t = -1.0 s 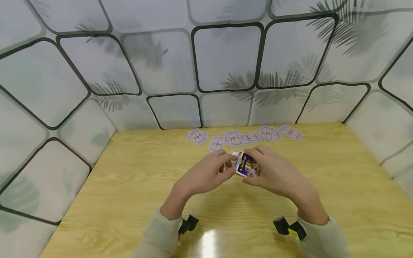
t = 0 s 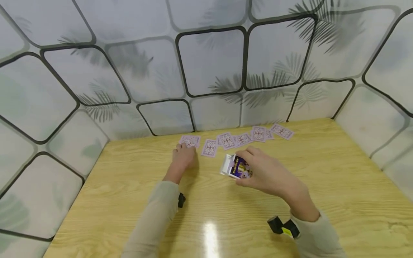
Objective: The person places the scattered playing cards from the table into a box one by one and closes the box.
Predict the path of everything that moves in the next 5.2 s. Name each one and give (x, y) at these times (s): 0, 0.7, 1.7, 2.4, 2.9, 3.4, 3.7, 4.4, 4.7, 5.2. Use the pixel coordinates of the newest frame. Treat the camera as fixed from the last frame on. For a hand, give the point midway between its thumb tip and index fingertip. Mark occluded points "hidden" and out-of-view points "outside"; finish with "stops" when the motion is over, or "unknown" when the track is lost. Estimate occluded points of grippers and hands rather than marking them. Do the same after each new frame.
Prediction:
lilac patterned playing card: (188, 144) (186, 157) (196, 176) (199, 182) (201, 175) (202, 163) (206, 160) (207, 154) (209, 157) (213, 167)
left hand: (194, 154) (186, 160) (192, 177) (193, 181) (194, 176) (200, 160) (201, 157) (202, 149) (206, 152) (210, 160)

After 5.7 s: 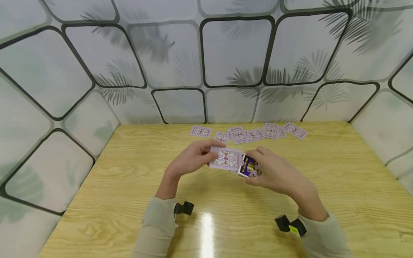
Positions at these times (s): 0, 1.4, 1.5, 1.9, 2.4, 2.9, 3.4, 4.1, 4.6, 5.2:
lilac patterned playing card: (225, 158) (228, 161) (228, 162) (230, 159) (238, 157) (238, 156) hidden hidden hidden hidden
left hand: (222, 151) (225, 153) (225, 153) (226, 148) (234, 150) (237, 152) (243, 159) (242, 167) (246, 166) (219, 143)

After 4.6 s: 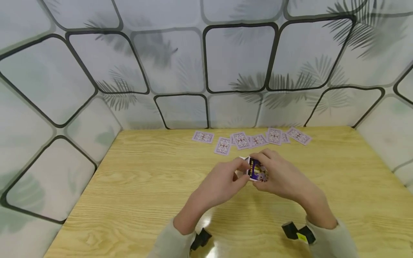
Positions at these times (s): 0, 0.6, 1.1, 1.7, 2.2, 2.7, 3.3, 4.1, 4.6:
lilac patterned playing card: (203, 137) (203, 137) (205, 138) (203, 144) (202, 160) (204, 181) (217, 183) (223, 163) (224, 156)
left hand: (250, 173) (222, 149) (208, 142) (208, 148) (204, 162) (209, 177) (223, 176) (220, 151) (216, 149)

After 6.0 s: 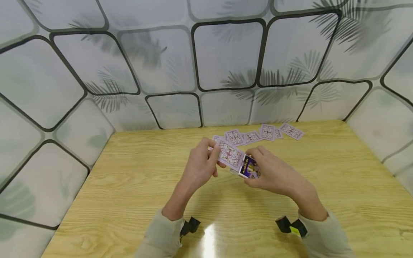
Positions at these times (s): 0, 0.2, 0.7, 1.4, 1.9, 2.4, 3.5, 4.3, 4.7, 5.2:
left hand: (220, 149) (220, 149) (221, 151) (225, 153) (226, 151) (231, 153) (239, 164) (240, 163) (238, 163) (227, 155)

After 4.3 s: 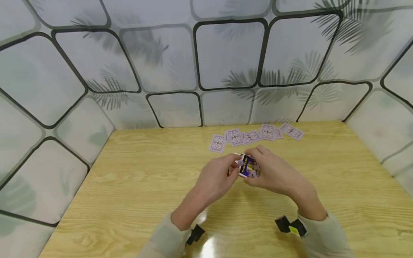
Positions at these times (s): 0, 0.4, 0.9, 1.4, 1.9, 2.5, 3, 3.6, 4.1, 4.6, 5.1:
lilac patterned playing card: (217, 143) (217, 143) (217, 143) (217, 143) (219, 145) (216, 152) (217, 157) (216, 158) (216, 160) (214, 167) (215, 169)
left hand: (240, 162) (239, 162) (228, 155) (217, 151) (217, 152) (214, 157) (214, 159) (214, 159) (213, 160) (209, 166) (209, 168)

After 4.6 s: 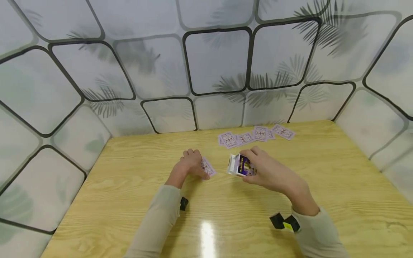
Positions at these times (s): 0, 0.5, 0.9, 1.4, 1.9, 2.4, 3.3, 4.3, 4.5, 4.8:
purple playing card box: (245, 166) (245, 166) (246, 166) (245, 166) (247, 163) (246, 164) (246, 164) (247, 163) (248, 160) (249, 145)
lilac patterned playing card: (206, 168) (207, 169) (206, 168) (214, 152) (226, 152) (226, 156) (234, 157) hidden hidden hidden
left hand: (204, 168) (204, 170) (205, 165) (209, 147) (220, 147) (221, 150) (228, 150) (239, 162) (238, 159) (236, 154)
right hand: (241, 167) (242, 168) (243, 167) (241, 166) (243, 163) (241, 164) (241, 165) (241, 164) (242, 160) (245, 145)

